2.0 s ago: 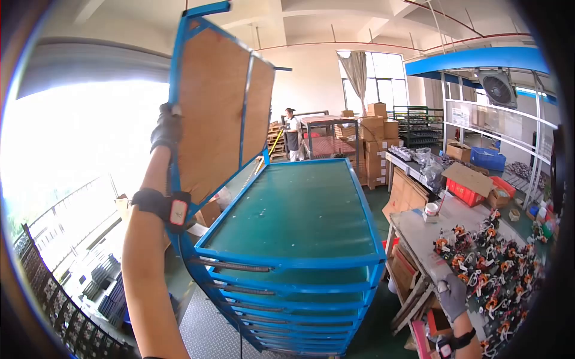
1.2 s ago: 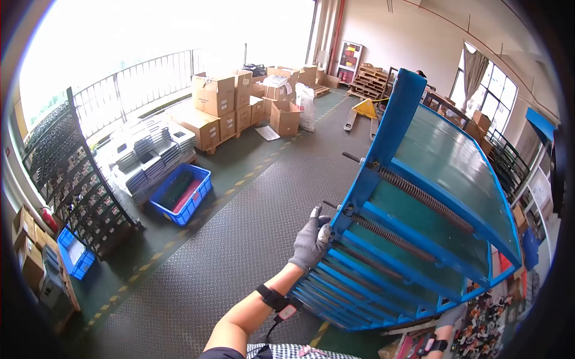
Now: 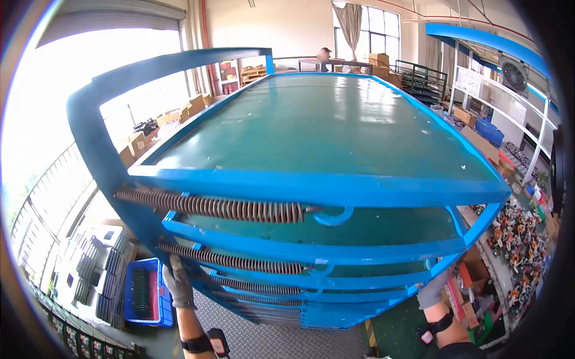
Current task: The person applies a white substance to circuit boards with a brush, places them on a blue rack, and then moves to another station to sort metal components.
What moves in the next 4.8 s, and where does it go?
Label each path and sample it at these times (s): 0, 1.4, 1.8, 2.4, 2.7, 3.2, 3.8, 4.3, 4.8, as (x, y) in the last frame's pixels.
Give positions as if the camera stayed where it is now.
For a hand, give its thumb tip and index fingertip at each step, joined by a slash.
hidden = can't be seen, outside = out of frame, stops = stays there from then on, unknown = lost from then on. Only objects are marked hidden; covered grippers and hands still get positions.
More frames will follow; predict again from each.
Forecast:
blue multi-shelf rack: (301, 211) (191, 196) (162, 179) (162, 179) (162, 179) hidden hidden hidden hidden
gray work glove with green cuff: (178, 283) (116, 209) (209, 310) (340, 253) (368, 258) (365, 244) outside hidden hidden
left hand: (171, 257)/(178, 257) (116, 192)/(111, 195) (217, 304)/(216, 308) (349, 247)/(346, 248) (379, 260)/(378, 262) (372, 248)/(370, 251) outside unknown
right hand: (447, 255)/(432, 258) (244, 144)/(241, 150) (292, 256)/(292, 256) (434, 319)/(433, 320) (426, 348)/(420, 349) outside unknown

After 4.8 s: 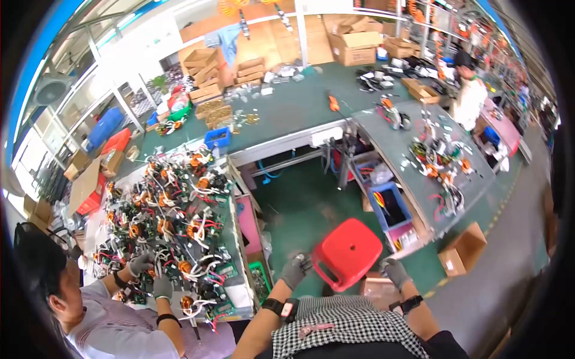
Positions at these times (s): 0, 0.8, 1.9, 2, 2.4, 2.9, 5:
red plastic stool: (347, 252) (347, 252) (357, 265) (358, 271) (352, 267) hidden hidden
gray work glove with green cuff: (295, 270) (261, 144) (280, 109) (280, 111) (280, 112) (283, 101) hidden
left hand: (303, 256)/(307, 255) (264, 136)/(267, 138) (272, 117)/(268, 115) (271, 117)/(267, 116) (271, 118)/(267, 116) (275, 114)/(271, 113) unknown
right hand: (383, 265)/(380, 265) (316, 147)/(315, 150) (338, 198)/(335, 202) (337, 204)/(334, 209) (333, 200)/(330, 205) (347, 179)/(346, 184) unknown

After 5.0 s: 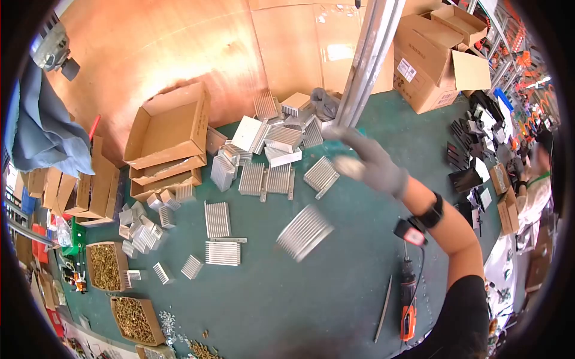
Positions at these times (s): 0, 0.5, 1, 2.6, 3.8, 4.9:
bunch of aluminum heat sinks: (274, 139) hidden hidden (258, 225) stops
gray work glove with green cuff: hidden hidden hidden outside (349, 324) (349, 324)

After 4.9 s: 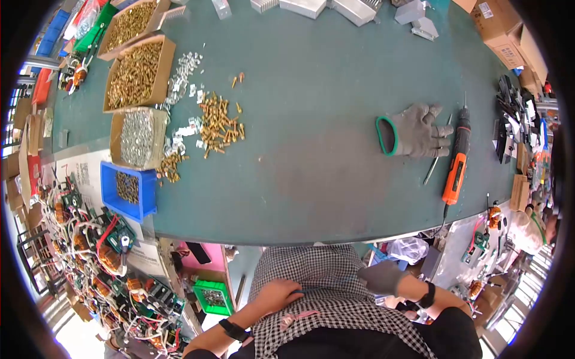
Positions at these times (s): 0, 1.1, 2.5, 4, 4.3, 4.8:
red plastic stool: hidden hidden (317, 264) (300, 224) hidden hidden
blue anti-static strap with cord: hidden (315, 306) (273, 239) hidden hidden hidden
left hand: (302, 295)/(300, 287) (318, 300)/(317, 294) (266, 243)/(271, 244) (261, 258)/(262, 251) (286, 272)/(283, 264) (393, 139)/(379, 146)
right hand: (370, 283)/(365, 280) (393, 320)/(396, 309) (263, 228)/(264, 217) (352, 261)/(351, 257) (350, 254)/(348, 253) (361, 228)/(358, 228)

